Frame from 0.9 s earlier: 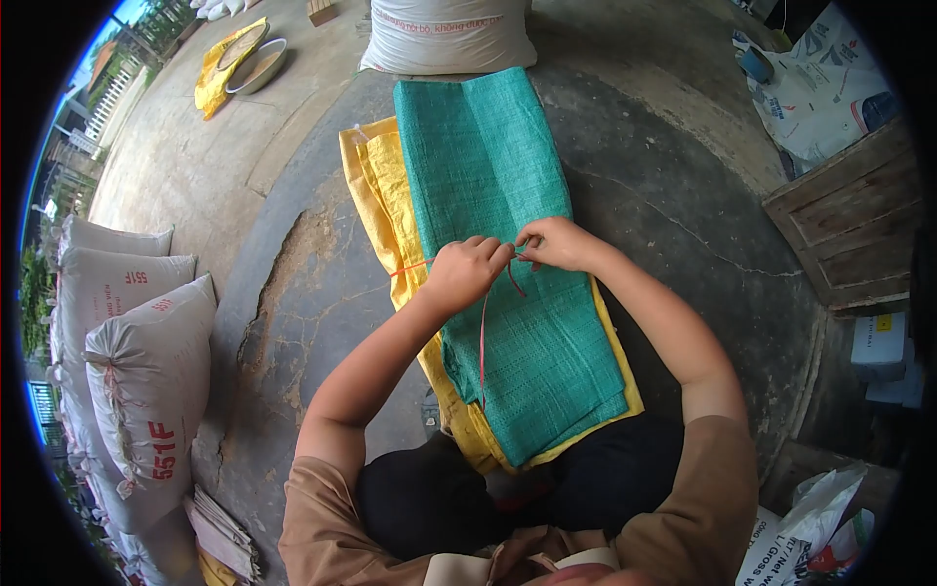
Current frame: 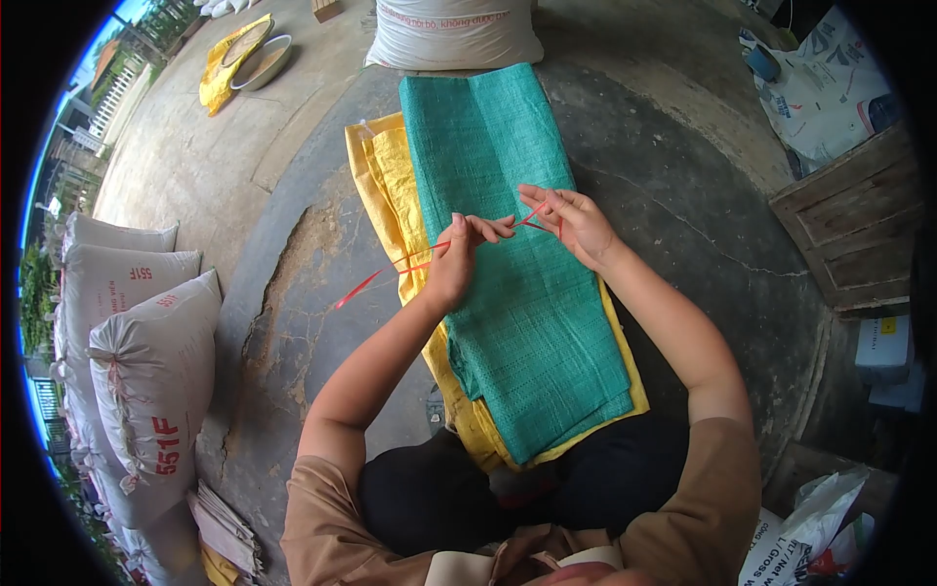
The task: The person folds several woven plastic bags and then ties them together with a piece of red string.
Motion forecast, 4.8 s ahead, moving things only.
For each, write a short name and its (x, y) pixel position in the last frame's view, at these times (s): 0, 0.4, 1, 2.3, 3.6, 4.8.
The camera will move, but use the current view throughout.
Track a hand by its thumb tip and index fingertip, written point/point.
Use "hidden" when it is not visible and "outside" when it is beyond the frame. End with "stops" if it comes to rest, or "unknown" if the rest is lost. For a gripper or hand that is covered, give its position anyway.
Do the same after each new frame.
red plastic string: (512, 229) (494, 252) (485, 265) (469, 254) (478, 261) (484, 254)
left hand: (457, 213)/(498, 238) (464, 255)/(451, 261) (415, 273)/(403, 285) (479, 256)/(480, 256) (485, 275)/(488, 290) (470, 238)/(480, 252)
right hand: (551, 190)/(534, 207) (536, 239)/(548, 246) (577, 261)/(585, 260) (447, 226)/(466, 228) (476, 257)/(479, 273) (490, 262)/(493, 265)

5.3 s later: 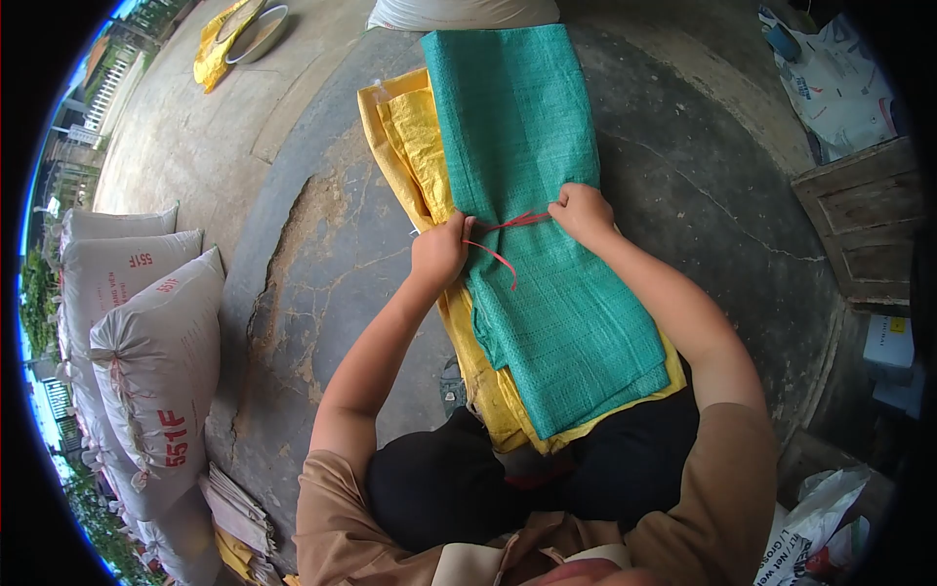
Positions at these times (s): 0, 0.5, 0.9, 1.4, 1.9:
red plastic string: (502, 226) (496, 228) (487, 230) (500, 227) (530, 220)
stack of folded green and yellow woven bags: (514, 231) (514, 231) (512, 232) (519, 231) (546, 228)
left hand: (472, 221)/(461, 230) (456, 230)/(446, 239) (420, 217)/(432, 215) (412, 234)/(420, 241) (461, 228)/(470, 230)
right hand: (555, 207)/(565, 208) (557, 207)/(567, 208) (525, 226)/(518, 203) (520, 232)/(532, 231) (552, 224)/(559, 225)

